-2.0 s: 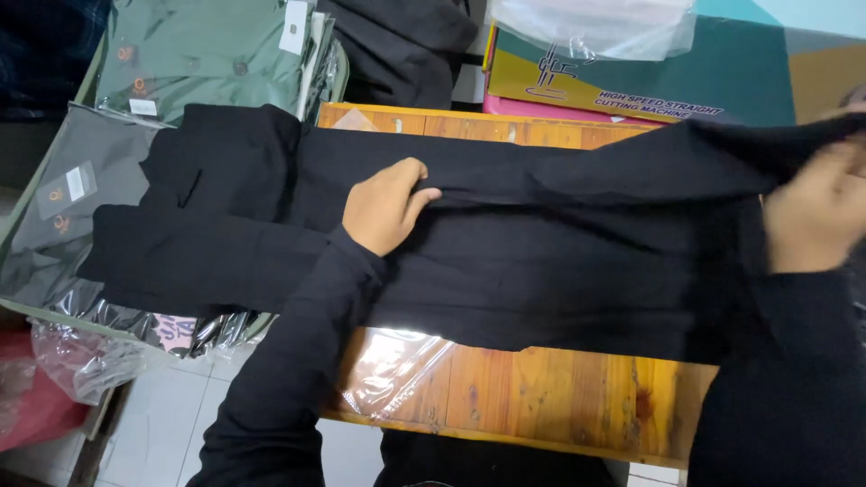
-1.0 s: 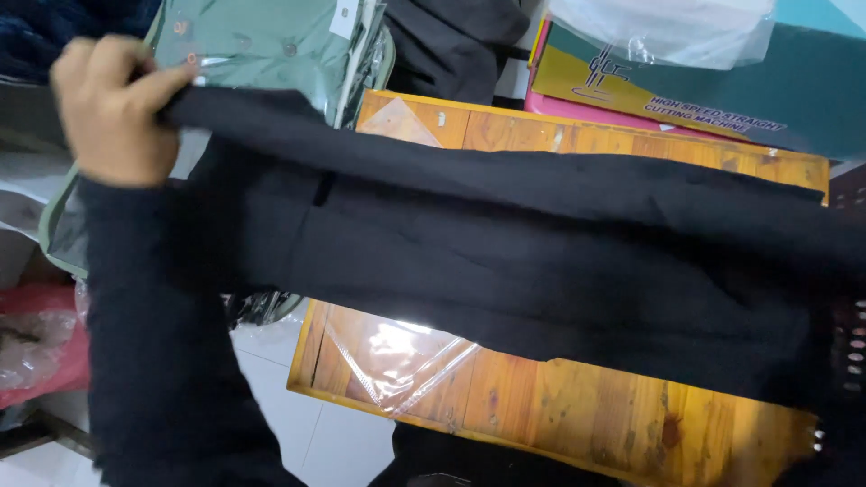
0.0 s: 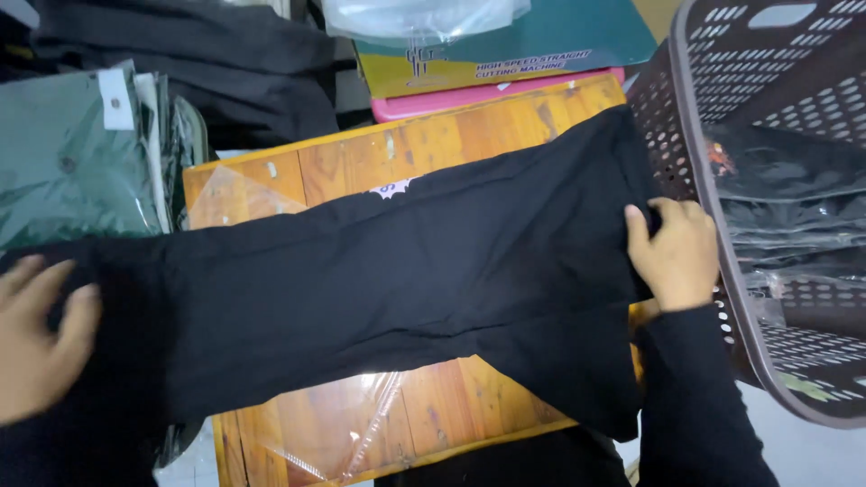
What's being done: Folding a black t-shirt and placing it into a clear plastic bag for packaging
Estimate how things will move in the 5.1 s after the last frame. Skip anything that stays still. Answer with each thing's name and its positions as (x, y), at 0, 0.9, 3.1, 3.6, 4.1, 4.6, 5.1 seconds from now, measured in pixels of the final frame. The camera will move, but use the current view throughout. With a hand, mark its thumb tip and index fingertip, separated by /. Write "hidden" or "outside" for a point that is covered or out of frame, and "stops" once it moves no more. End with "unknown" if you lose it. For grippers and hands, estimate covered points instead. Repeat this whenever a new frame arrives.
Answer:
black printed t-shirt: (359, 287) (357, 270) (396, 243) (362, 255) (363, 261) (336, 270) (348, 263)
left hand: (87, 290)/(73, 268) outside (0, 226)/outside (89, 364)/(47, 319) (67, 468)/(94, 483) (437, 363)/(464, 335) (529, 331)/(534, 331)
right hand: (633, 210)/(653, 204) (644, 182)/(665, 168) unknown

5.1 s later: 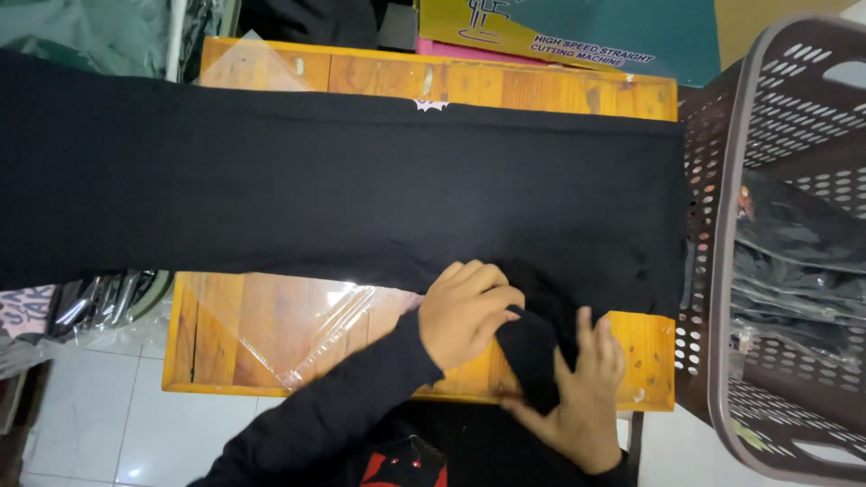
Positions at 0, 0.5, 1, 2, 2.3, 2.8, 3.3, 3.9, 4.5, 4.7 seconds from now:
black printed t-shirt: (352, 189) (332, 194) (348, 191) (364, 196) (346, 201) (350, 203) (364, 245) (329, 246) (329, 252) (445, 233)
left hand: (513, 308)/(518, 310) (427, 188)/(431, 187) (455, 234)/(459, 187) (287, 241)/(289, 224) (163, 267)/(133, 256) (128, 262)/(115, 285) (3, 325)/(39, 278) outside (27, 334)/outside (389, 327)/(411, 267)
right hand: (503, 400)/(544, 333) (695, 201)/(691, 193) (569, 226)/(567, 189) (444, 262)/(437, 253) (438, 288)/(428, 271) (456, 286)/(434, 274) (475, 318)/(470, 311) (414, 322)/(373, 288) (401, 310)/(394, 253) (474, 248)/(445, 216)

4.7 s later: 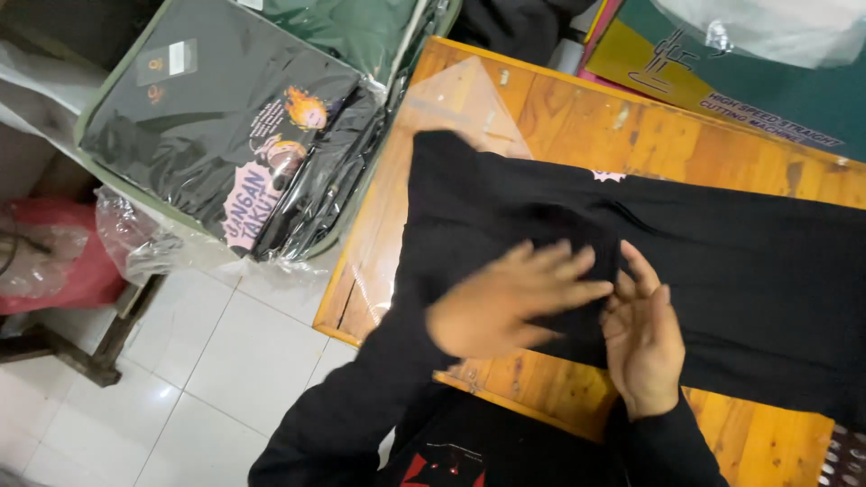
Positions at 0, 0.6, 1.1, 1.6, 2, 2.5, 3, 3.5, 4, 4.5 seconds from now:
black printed t-shirt: (636, 264) (636, 274) (640, 280) (650, 272) (648, 274) (649, 268) (658, 267) (673, 272) (711, 277) (699, 275)
left hand: (543, 335)/(602, 287) (463, 335)/(439, 237) (448, 146)/(431, 128) (501, 187)/(483, 141) (507, 240)/(477, 178) (513, 247)/(489, 178) (500, 231)/(482, 177) (614, 182)/(608, 172) (628, 143)/(618, 143) (640, 164)/(656, 149)
right hand: (665, 287)/(628, 247) (585, 296)/(595, 250) (591, 293)/(583, 254) (604, 249)/(635, 231) (567, 212)/(576, 197) (606, 203)/(646, 174) (571, 301)/(620, 306) (597, 334)/(617, 317) (618, 336)/(623, 316) (615, 334)/(631, 337)

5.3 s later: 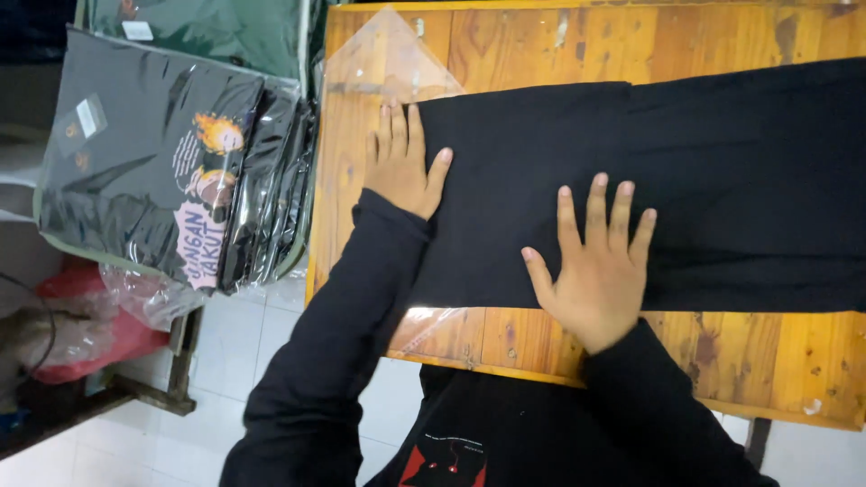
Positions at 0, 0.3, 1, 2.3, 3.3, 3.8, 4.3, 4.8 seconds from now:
black printed t-shirt: (643, 196) (626, 200) (634, 198) (714, 201) (628, 228) (626, 226) stops
left hand: (447, 151)/(411, 107) (431, 157)/(402, 108) (409, 237)/(367, 204) (558, 290)/(519, 245) (574, 269)/(575, 201) (580, 256)/(581, 189) (566, 158)/(583, 100) (552, 261)/(516, 202)
right hand: (527, 249)/(567, 190) (527, 263)/(563, 199) (535, 199)/(577, 139) (836, 149)/outside (660, 276)/(723, 226) (681, 257)/(739, 207) (692, 195)/(745, 147) (624, 300)/(669, 240)

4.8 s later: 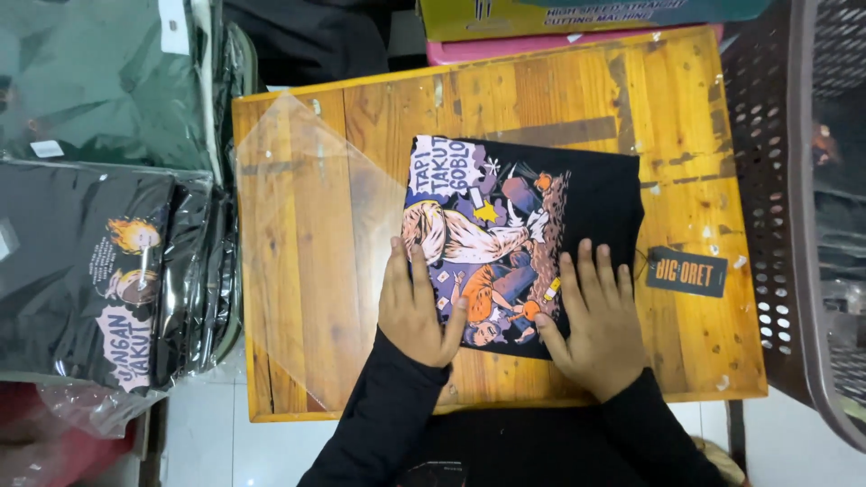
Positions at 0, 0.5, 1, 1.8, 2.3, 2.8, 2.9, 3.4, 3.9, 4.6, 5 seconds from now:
black printed t-shirt: (517, 250) (544, 269) (509, 280) (617, 221) (619, 229) (653, 237) (667, 224) (614, 213) (608, 266) (607, 259) (591, 262)
left hand: (463, 295)/(418, 248) (451, 297)/(466, 254) (477, 308)/(445, 244) (501, 257)/(479, 215) (495, 267)/(493, 255) (526, 267)/(520, 249) (528, 255)/(522, 263) (463, 287)/(492, 298) (488, 368)/(478, 330) (518, 308)/(517, 264) (545, 327)/(543, 273)
right hand: (539, 317)/(564, 256) (493, 347)/(453, 313) (553, 356)/(594, 254) (771, 225)/(726, 209) (762, 251)/(721, 232) (817, 286)/(783, 234) (832, 289)/(790, 222) (803, 270)/(764, 219) (731, 314)/(794, 311) (648, 285)/(687, 268) (641, 261)/(669, 215)

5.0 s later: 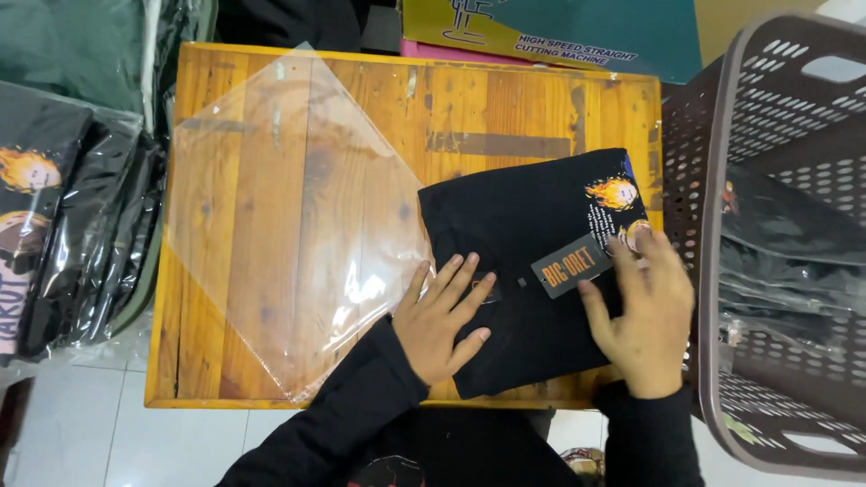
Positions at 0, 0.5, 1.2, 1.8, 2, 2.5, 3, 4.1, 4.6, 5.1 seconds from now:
black printed t-shirt: (539, 271) (534, 271) (535, 275) (539, 350) (533, 342) (536, 354) (507, 343) (506, 296) (488, 288) (485, 278)
clear plastic bag: (298, 219) (298, 219) (298, 219) (298, 219) (298, 219) (288, 208) (307, 181) (320, 181) (309, 194) (280, 207)
left hand: (489, 330)/(494, 277) (486, 325)/(489, 276) (462, 365)/(454, 334) (464, 395)/(456, 367) (459, 386)/(436, 363) (375, 294)/(378, 264) (408, 268)/(419, 235) (406, 321)/(388, 266) (367, 341)/(362, 326) (392, 342)/(344, 312)
right hand: (583, 275)/(612, 235) (585, 276)/(587, 275) (616, 236)/(649, 203) (606, 336)/(625, 298) (538, 247)/(535, 215) (522, 251)/(538, 256) (448, 245)/(463, 235) (524, 203)/(544, 177) (413, 349)/(400, 327) (442, 323)/(430, 308)

